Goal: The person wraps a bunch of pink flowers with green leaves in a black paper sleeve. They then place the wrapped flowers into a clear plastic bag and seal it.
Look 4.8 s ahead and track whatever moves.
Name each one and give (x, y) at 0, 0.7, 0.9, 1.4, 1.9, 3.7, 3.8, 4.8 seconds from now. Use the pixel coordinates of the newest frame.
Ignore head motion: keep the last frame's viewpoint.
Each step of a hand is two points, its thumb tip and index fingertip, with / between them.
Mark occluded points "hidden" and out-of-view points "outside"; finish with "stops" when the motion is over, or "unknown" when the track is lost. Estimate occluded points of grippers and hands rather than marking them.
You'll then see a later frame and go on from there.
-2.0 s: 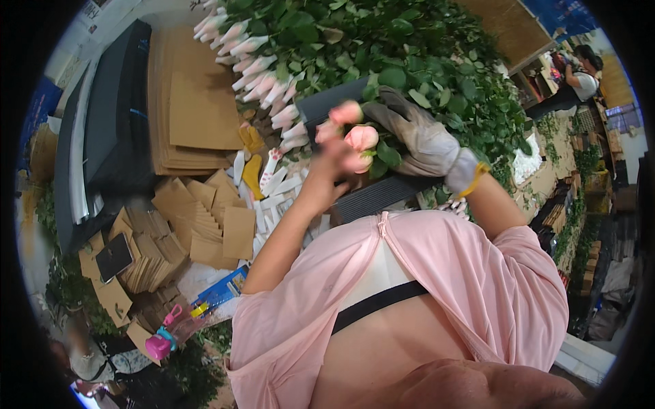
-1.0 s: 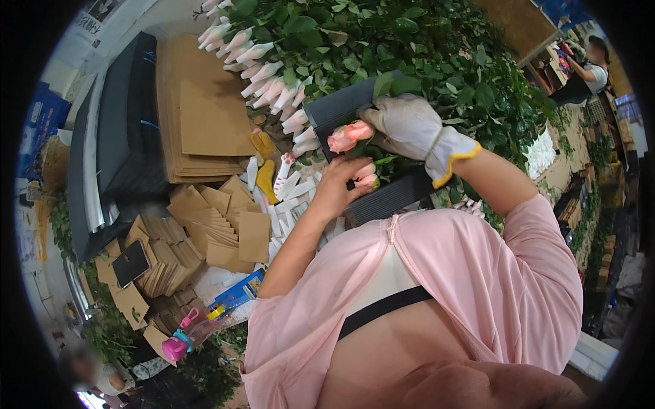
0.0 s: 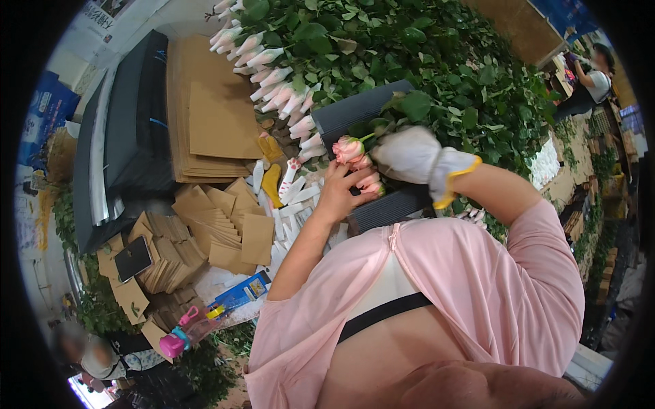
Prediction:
bunch of pink roses: (358, 164) (368, 166) (366, 175) (363, 165) (368, 174) (367, 172) (366, 173) (372, 161)
left hand: (372, 196)/(371, 173) (370, 177)/(365, 159) (366, 173)/(361, 163) (366, 167)/(361, 153) (367, 166)/(363, 148) (366, 175)/(362, 149) (366, 175)/(361, 148) (377, 183)/(369, 161)
right hand: (391, 164)/(393, 159) (381, 146)/(376, 139) (400, 114)/(404, 104) (382, 142)/(384, 134) (434, 100)/(435, 92) (388, 166)/(389, 162) (388, 165)/(389, 161) (396, 170)/(400, 166)

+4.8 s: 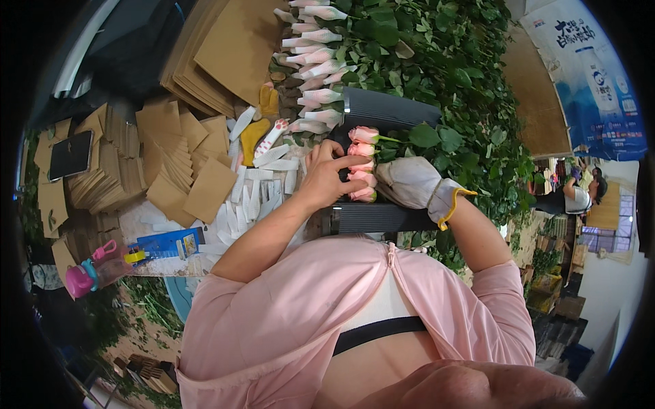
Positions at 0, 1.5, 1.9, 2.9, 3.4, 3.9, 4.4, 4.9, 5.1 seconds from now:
bunch of pink roses: (363, 164) (367, 181) (374, 131) (341, 161) hidden hidden hidden hidden hidden
black paper sleeve with clear film: (385, 164) (385, 164) (385, 164) (385, 164) (385, 164) (388, 167) (403, 164) (380, 163) (386, 157)
small brown cardboard divider: (210, 190) (210, 190) (211, 193) (368, 163) (365, 148) (358, 181) hidden hidden hidden
left hand: (360, 187)/(362, 162) (353, 177)/(348, 150) (366, 182)/(361, 159) (330, 173)/(332, 164) (351, 198)/(371, 153) (335, 187)/(364, 153) (323, 172)/(348, 162) (345, 189)/(350, 152) (353, 183)/(359, 147)
right hand: (381, 182)/(386, 181) (302, 166)/(294, 161) (226, 185)/(221, 177) (376, 160)/(379, 167) (374, 192)/(382, 188) (383, 163)/(378, 154) (369, 224)/(378, 204) (363, 167)/(363, 152) (375, 169)/(379, 152)

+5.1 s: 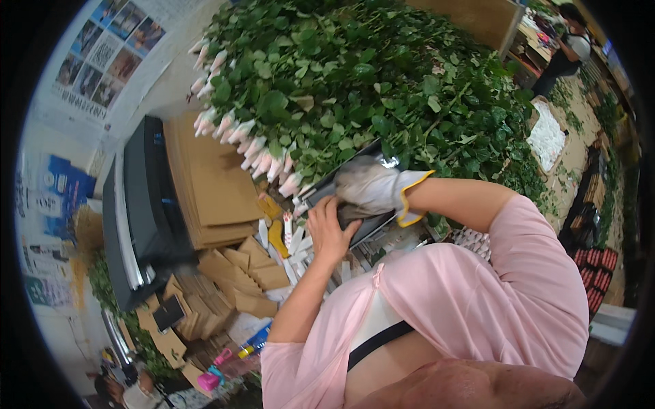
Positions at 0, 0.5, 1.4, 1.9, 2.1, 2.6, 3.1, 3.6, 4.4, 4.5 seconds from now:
black paper sleeve with clear film: (350, 196) (358, 197) (351, 203) (350, 205) (351, 203) (353, 205) (346, 211) (347, 208) (352, 204) (351, 204)
gray plier stapler: hidden hidden (318, 280) (314, 259) (329, 246) (337, 252) (351, 257) (307, 230) (313, 214) (310, 216)
left hand: (357, 223)/(338, 198) (350, 205)/(346, 201) (336, 311)/(311, 311) (330, 277)/(314, 252) (332, 274)/(321, 237) (344, 279)/(331, 255) (347, 278)/(339, 258) (299, 243)/(297, 224) (306, 231)/(305, 216) (298, 229)/(298, 214)
right hand: (357, 205)/(353, 190) (358, 228)/(333, 182) (338, 203)/(332, 182) (344, 209)/(336, 192) (342, 213)/(336, 195) (344, 202)/(336, 191) (344, 194)/(335, 185) (350, 194)/(340, 185) (347, 203)/(337, 191) (341, 208)/(331, 197)

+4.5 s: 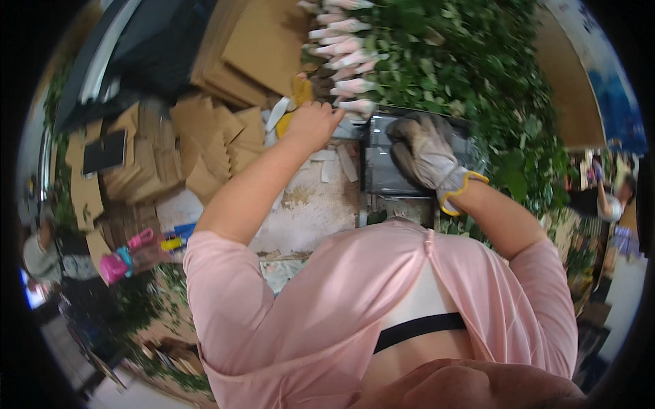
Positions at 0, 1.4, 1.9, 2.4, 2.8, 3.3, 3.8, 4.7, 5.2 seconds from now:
gray plier stapler: (347, 130) (479, 174) (507, 166) (391, 222) (339, 185) stops
strip of clear tape: hidden hidden hidden hidden hidden hidden hidden (504, 212) (543, 221)
left hand: (322, 133)/(332, 119) (423, 157)/(438, 142) (328, 140)/(319, 121) (278, 256)/(261, 247) (310, 218)/(286, 198) (259, 222)/(254, 212) (234, 225)/(236, 217) (456, 250)/(465, 236) (468, 199)/(480, 199)
right hand: (397, 147)/(396, 130) (484, 191)/(479, 176) (504, 188)/(504, 168) (393, 237)/(392, 218) (351, 214)/(353, 220) (220, 234)/(225, 220) (311, 228)/(316, 228) (512, 215)/(502, 213) (549, 232)/(543, 214)

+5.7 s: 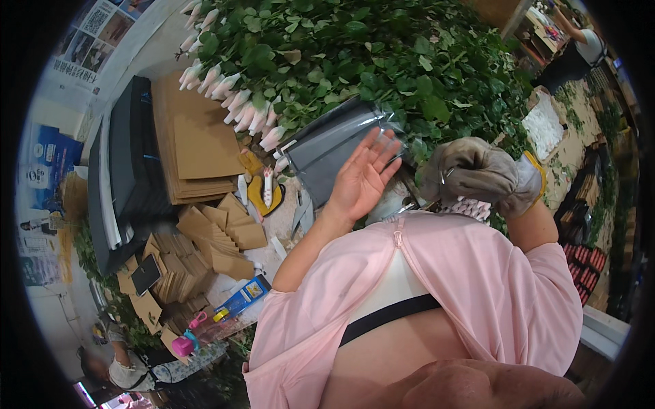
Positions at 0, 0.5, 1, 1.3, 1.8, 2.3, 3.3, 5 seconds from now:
black paper sleeve with clear film: (333, 150) (333, 150) (333, 150) (333, 150) (333, 150) (333, 150) (333, 150) (348, 133)
strip of clear tape: (414, 169) (412, 184) (375, 107) (402, 127) (358, 106) hidden hidden hidden
left hand: (362, 148)/(377, 129) (403, 177)/(409, 174) (369, 89)/(368, 85) (387, 120)/(394, 113) (355, 92)/(352, 89) (356, 89)/(352, 87) (279, 279)/(264, 273) (291, 184)/(299, 178)
right hand: (453, 185)/(448, 178) (406, 196)/(402, 193) (423, 189)/(421, 186) (383, 93)/(368, 82) (410, 111)/(394, 98) (419, 198)/(417, 197) (246, 284)/(249, 281) (306, 191)/(289, 173)

